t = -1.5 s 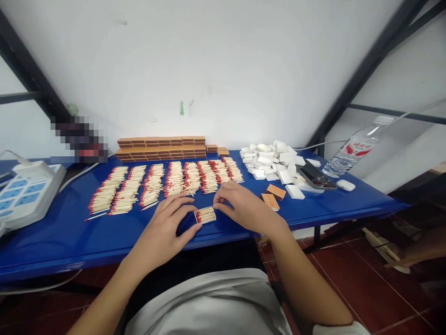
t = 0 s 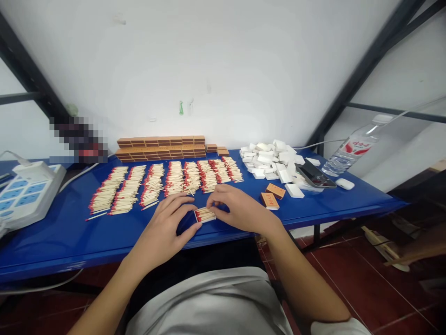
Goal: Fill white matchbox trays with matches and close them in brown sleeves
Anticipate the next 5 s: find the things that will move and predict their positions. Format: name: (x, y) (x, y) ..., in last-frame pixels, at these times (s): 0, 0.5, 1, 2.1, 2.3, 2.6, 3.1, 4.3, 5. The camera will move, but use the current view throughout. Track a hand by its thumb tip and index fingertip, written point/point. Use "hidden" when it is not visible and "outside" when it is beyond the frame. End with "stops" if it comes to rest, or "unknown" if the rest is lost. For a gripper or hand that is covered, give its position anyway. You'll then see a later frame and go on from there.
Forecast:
white matchbox tray: (206, 215) (206, 215) (206, 215) (206, 215) (205, 215) (206, 214) (206, 215) (210, 212) (214, 209)
red-tipped match: hidden hidden (237, 180) (224, 190) (206, 211) hidden hidden hidden hidden
left hand: (199, 223)/(199, 214) (199, 223)/(199, 214) (199, 222)/(200, 213) (199, 222)/(199, 213) (199, 222)/(199, 212) (199, 222)/(199, 212) (199, 223)/(200, 212) (187, 233)/(180, 206) (184, 223)/(182, 219)
right hand: (212, 207)/(210, 212) (210, 208)/(210, 214) (244, 183)/(239, 183) (228, 189)/(230, 192) (210, 206)/(213, 212) (207, 206)/(208, 212) (208, 208)/(211, 213) (213, 220)/(216, 211) (217, 216)/(222, 208)

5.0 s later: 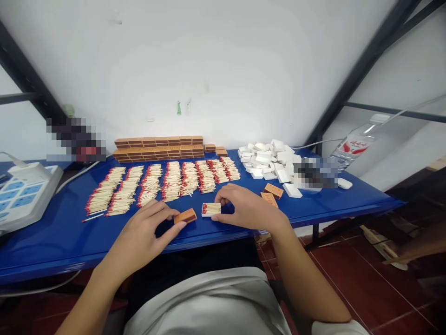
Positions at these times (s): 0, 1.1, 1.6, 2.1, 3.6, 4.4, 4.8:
white matchbox tray: (211, 209) (211, 207) (207, 211) (202, 205) hidden hidden hidden
brown matchbox sleeve: (185, 217) (187, 213) (187, 215) (182, 207) (176, 204) (214, 148) (210, 151)
left hand: (181, 223)/(179, 220) (183, 224)/(182, 202) (184, 226)/(184, 207) (179, 218)/(179, 199) (174, 215)/(171, 193) (176, 217)/(179, 206) (176, 217)/(180, 208)
right hand: (214, 216)/(219, 208) (213, 214)/(217, 206) (211, 219)/(215, 210) (204, 216)/(211, 205) (183, 216)/(176, 196) (216, 155)/(214, 150) (214, 155)/(213, 154)

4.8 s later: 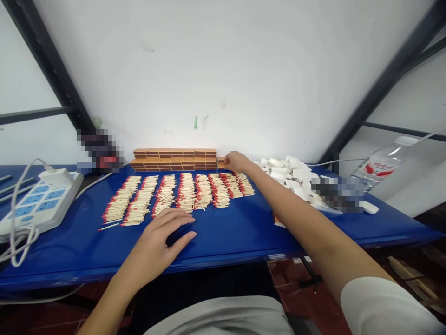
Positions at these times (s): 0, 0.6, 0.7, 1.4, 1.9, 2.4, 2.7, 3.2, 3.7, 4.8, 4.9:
white matchbox tray: hidden hidden hidden hidden hidden hidden hidden (270, 183) (221, 215) (223, 225) (223, 225)
left hand: (192, 232)/(196, 222) (193, 233)/(196, 223) (193, 233)/(197, 223) (193, 233)/(196, 223) (192, 233)/(196, 223) (193, 234)/(196, 223) (193, 233)/(196, 222) (193, 233)/(195, 223) (200, 235)/(199, 218) (221, 232)/(217, 223) (220, 232)/(217, 223)
right hand: (227, 167)/(226, 167) (225, 167)/(218, 165) (227, 164)/(221, 162) (230, 168)/(236, 161) (232, 165)/(236, 160) (275, 207)/(282, 208) (281, 190)/(282, 193) (267, 181)/(268, 180) (224, 203)/(227, 215) (250, 198)/(253, 199) (249, 201)/(253, 201)

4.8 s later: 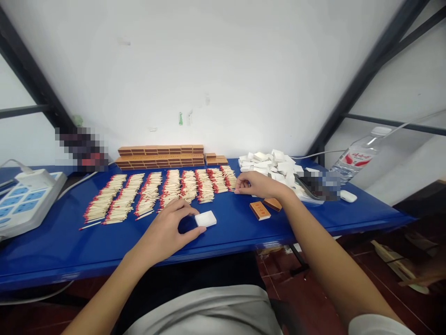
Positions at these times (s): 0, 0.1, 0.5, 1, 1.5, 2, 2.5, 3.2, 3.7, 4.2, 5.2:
small bunch of red-tipped matches: (233, 190) (234, 193) (234, 192) (235, 201) (234, 201) (235, 199) (235, 199) (235, 198) (211, 220) hidden hidden
right hand: (234, 193)/(238, 193) (234, 195)/(238, 195) (234, 194)/(239, 194) (234, 198)/(238, 201) (239, 202)/(242, 205) (241, 199)/(245, 204) (240, 199)/(245, 203) (241, 198)/(244, 203) (218, 217)/(223, 220) (230, 199)/(234, 201) (226, 198)/(227, 195)

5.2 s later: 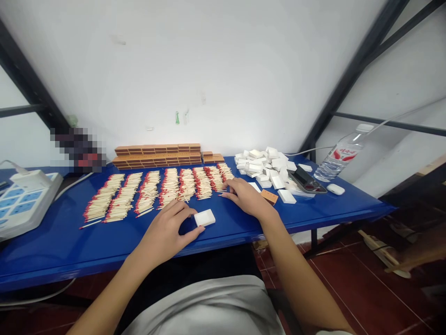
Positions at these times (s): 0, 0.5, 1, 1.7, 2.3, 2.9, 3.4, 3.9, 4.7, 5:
small bunch of red-tipped matches: (224, 194) (224, 194) (222, 195) (211, 213) (206, 223) (207, 226) (208, 227) hidden hidden hidden
right hand: (223, 194)/(224, 191) (226, 194)/(231, 197) (225, 194)/(228, 196) (216, 208)/(221, 212) (208, 219)/(212, 221) (209, 222)/(212, 222) (217, 210)/(218, 214) (226, 194)/(228, 198) (224, 195)/(228, 199) (223, 195)/(227, 196)

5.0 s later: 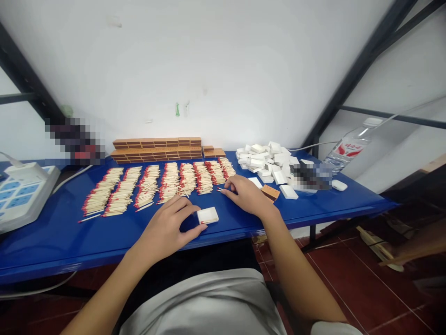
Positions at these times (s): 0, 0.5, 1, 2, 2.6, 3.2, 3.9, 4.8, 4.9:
small bunch of red-tipped matches: (222, 190) (215, 199) hidden hidden hidden hidden hidden hidden hidden
small bunch of red-tipped matches: hidden hidden hidden (224, 184) (210, 203) hidden hidden hidden hidden
right hand: (223, 190)/(228, 191) (217, 196)/(222, 200) (219, 191)/(218, 191) (226, 187)/(223, 187) (218, 197)/(220, 203) (222, 188)/(218, 185) (223, 188)/(219, 184) (225, 187)/(227, 193) (224, 188)/(226, 194)

